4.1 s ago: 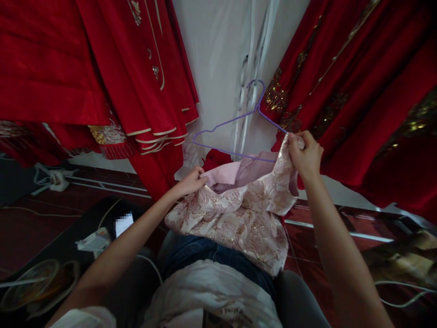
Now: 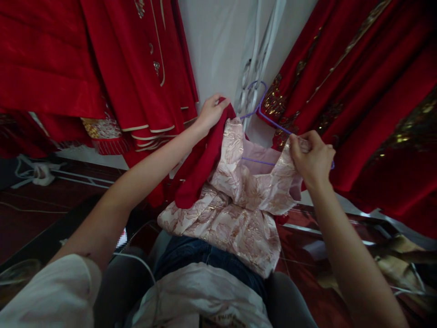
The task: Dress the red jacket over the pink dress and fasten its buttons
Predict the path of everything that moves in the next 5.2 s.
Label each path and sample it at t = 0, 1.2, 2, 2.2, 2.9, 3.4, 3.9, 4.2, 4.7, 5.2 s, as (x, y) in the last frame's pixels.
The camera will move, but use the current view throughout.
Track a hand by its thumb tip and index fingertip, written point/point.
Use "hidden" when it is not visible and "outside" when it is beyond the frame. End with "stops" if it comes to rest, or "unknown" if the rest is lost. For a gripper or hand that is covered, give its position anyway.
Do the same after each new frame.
pink brocade dress: (234, 205) (233, 203) (233, 204) (233, 205) (234, 202) (232, 202) (231, 203) (231, 202) (231, 198) (225, 219)
red jacket with ornate buttons: (206, 157) (209, 159) (208, 157) (208, 156) (248, 134) (248, 139) (249, 141) (248, 141) (246, 137) (247, 156)
left hand: (230, 98)/(229, 101) (222, 143)/(227, 130) (227, 140)/(225, 127) (225, 137)/(223, 126) (220, 135)/(225, 131) (215, 139)/(217, 133) (219, 145)/(219, 135) (214, 140)/(217, 136) (208, 122)/(210, 120) (231, 159)/(233, 155)
right hand: (294, 137)/(295, 140) (263, 142)/(262, 147) unknown

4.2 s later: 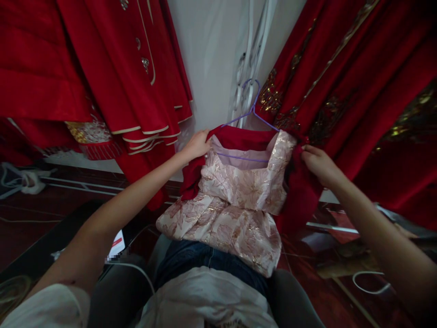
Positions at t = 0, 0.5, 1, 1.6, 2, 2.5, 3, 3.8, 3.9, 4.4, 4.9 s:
pink brocade dress: (231, 204) (231, 203) (225, 223) stops
red jacket with ornate buttons: (246, 139) (244, 135) (245, 155) (245, 161) (244, 162) (244, 163) (244, 164) (245, 167) (245, 166) (244, 161) (242, 169)
left hand: (210, 140)/(214, 135) (203, 121)/(205, 118) (228, 159)/(231, 154) (239, 157)/(235, 152) (239, 158)/(238, 154) (240, 154)/(239, 154) (241, 156)/(242, 156) (241, 162)/(245, 155) (240, 173)/(243, 157) (205, 184)/(206, 181) (232, 206)/(234, 204)
right hand: (298, 155)/(298, 155) (297, 132)/(290, 141) (230, 166)/(231, 170) (244, 163)/(249, 150) (246, 154)/(249, 153) (246, 153)/(248, 153) (245, 154)/(248, 152) (244, 169)/(250, 153) (247, 175)/(251, 164) (264, 175)/(265, 170) (224, 174)/(228, 169)

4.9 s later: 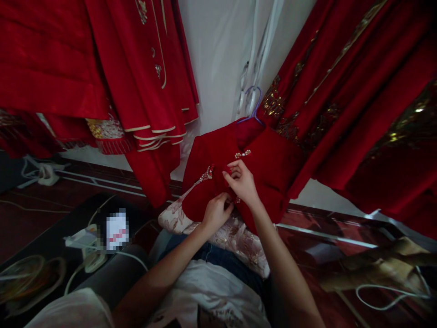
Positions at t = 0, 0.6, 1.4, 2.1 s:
left hand: (232, 203)/(234, 202) (213, 170)/(214, 164) (220, 168)/(221, 164) (218, 176)/(219, 169)
right hand: (225, 171)/(229, 167) (223, 171)/(227, 165) (223, 165)/(226, 166) (236, 178)/(232, 174)

